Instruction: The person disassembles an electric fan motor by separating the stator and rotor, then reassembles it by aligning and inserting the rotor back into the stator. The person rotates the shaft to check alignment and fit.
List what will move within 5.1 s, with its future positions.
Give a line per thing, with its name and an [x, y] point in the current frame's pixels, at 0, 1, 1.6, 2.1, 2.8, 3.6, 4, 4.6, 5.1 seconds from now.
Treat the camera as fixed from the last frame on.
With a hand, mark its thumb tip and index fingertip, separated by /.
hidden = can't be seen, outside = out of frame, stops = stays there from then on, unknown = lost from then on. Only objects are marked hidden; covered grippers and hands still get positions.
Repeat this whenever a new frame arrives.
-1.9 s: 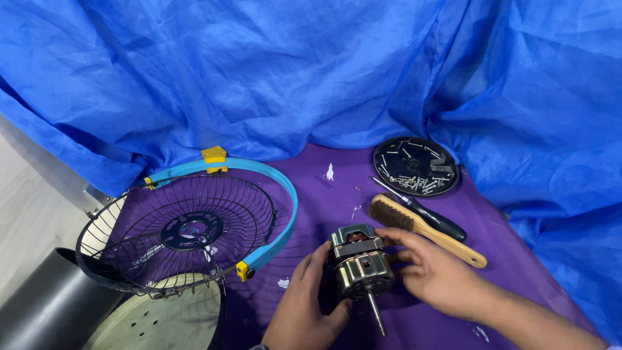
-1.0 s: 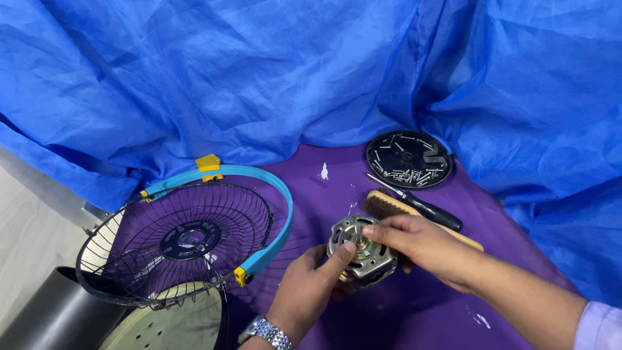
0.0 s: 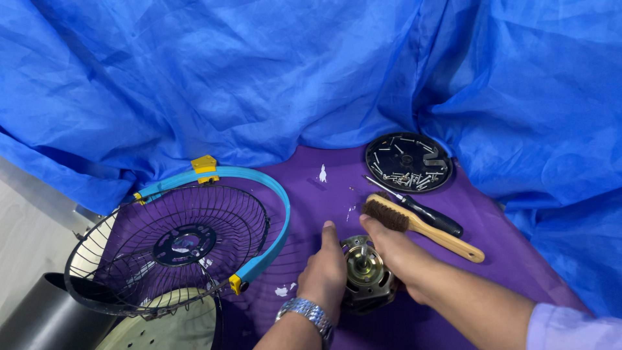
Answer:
brass-coloured front motor end cap: [363, 266] [367, 262] [345, 258] [330, 243] [314, 247] [356, 231] [360, 236] [360, 245] [363, 246]
silver rear motor end cap: [367, 303] hidden [371, 291] [357, 280] [348, 273] [390, 272] [388, 272] [401, 280] [403, 295]
stator with red copper windings: [366, 294] hidden [362, 280] [347, 267] [334, 262] [369, 258] [370, 259] [383, 265] [385, 276]
rotor with steel shaft: [363, 263] [372, 264] [338, 259] [312, 237] [319, 255] [353, 245] [358, 248] [365, 252] [372, 254]
left hand: [328, 223]/[331, 261] [337, 231]/[325, 258] [310, 230]/[338, 253] [323, 239]/[324, 235] [317, 239]/[319, 252] [348, 219]/[367, 233] [354, 214]/[368, 239] [347, 208]/[356, 237] [345, 212]/[359, 237]
right hand: [365, 217]/[357, 241] [382, 234]/[380, 263] [378, 248]/[363, 244] [362, 246]/[358, 246] [339, 258]/[339, 257] [379, 225]/[359, 224] [382, 228]/[369, 236] [370, 265]/[379, 230] [370, 265]/[394, 244]

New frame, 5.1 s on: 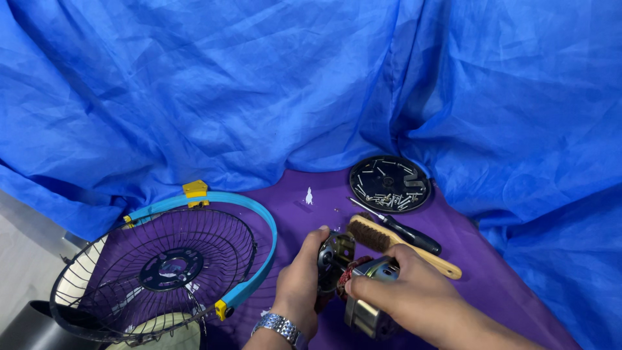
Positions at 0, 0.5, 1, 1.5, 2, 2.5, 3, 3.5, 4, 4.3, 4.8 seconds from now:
brass-coloured front motor end cap: [335, 261] [309, 249] [324, 288] [310, 292] stops
silver rear motor end cap: [377, 306] [400, 308] [388, 319] [370, 336] outside outside outside outside outside outside outside
stator with red copper windings: [361, 289] [380, 293] [377, 301] [360, 307] [358, 310] [326, 333] [333, 343] [334, 346] outside outside outside
rotor with steel shaft: [348, 268] [364, 278] [362, 284] [347, 291] [348, 292] hidden hidden hidden [341, 334] [333, 347] [319, 347]
left hand: [323, 230]/[338, 252] [284, 224]/[323, 245] [296, 258]/[307, 279] [288, 294]/[286, 287] [315, 289]/[322, 301] [329, 287]/[355, 307] [323, 294]/[345, 311] [327, 301]/[348, 316] [320, 303]/[352, 326] [365, 335]/[379, 330] [348, 324]/[363, 337]
right hand: [345, 279]/[369, 258] [370, 279]/[376, 265] [367, 275]/[378, 286] [353, 282]/[365, 294] [368, 282]/[353, 298] [328, 299]/[338, 301] [319, 333]/[350, 304] outside/[361, 309] [359, 339]/[369, 326] [382, 325]/[355, 349] [368, 313]/[361, 349]

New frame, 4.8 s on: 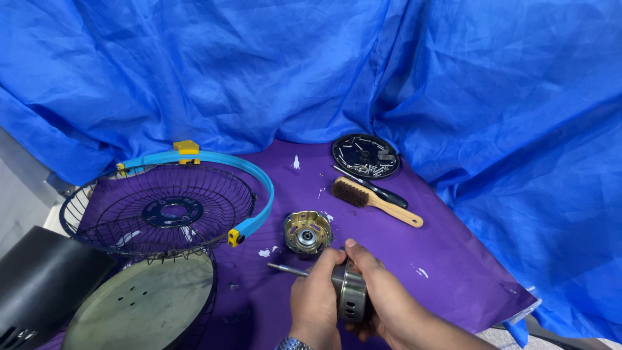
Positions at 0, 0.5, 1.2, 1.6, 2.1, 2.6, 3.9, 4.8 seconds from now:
silver rear motor end cap: [355, 294] [377, 271] [361, 304] stops
stator with red copper windings: [338, 285] [321, 284] [336, 250] [350, 242] [375, 242] [371, 239] [381, 228] [348, 268]
rotor with steel shaft: [309, 275] [321, 281] [326, 245] [332, 236] [361, 228] [355, 226] [322, 267] [322, 276]
left hand: [335, 254]/[345, 266] [313, 248]/[331, 262] [311, 227]/[338, 228] [317, 213]/[345, 217] [355, 203]/[358, 186] [339, 204]/[359, 201] [334, 225]/[343, 247] [314, 184]/[317, 229]
right hand: [351, 244]/[342, 277] [366, 229]/[371, 248] [345, 277]/[350, 218] [348, 247]/[348, 211] [386, 198]/[348, 227] [382, 194]/[343, 231] [386, 197]/[351, 199] [341, 217]/[314, 248]

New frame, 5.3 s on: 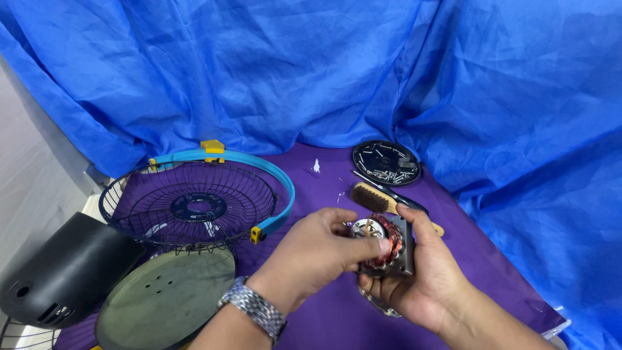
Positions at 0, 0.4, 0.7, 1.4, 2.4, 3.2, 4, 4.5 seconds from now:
stator with red copper windings: [391, 246] [387, 246] [387, 246] [390, 243] [362, 239] [380, 254] [380, 248] [384, 245]
rotor with steel shaft: [368, 237] [365, 239] [366, 240] [370, 235] [343, 224] [365, 237] [367, 230] [378, 228]
left hand: [383, 244]/[371, 233] [376, 260]/[363, 228] [379, 247]/[359, 229] [369, 235]/[361, 222] [332, 207]/[329, 212] [362, 222]/[353, 224] [365, 219]/[358, 223] [353, 222]/[359, 230]
right hand: [402, 206]/[369, 228] [398, 197]/[365, 227] [396, 199]/[366, 228] [401, 197]/[366, 223] [386, 221]/[359, 222] [394, 258]/[374, 224] [398, 244]/[374, 227] [417, 229]/[383, 210]

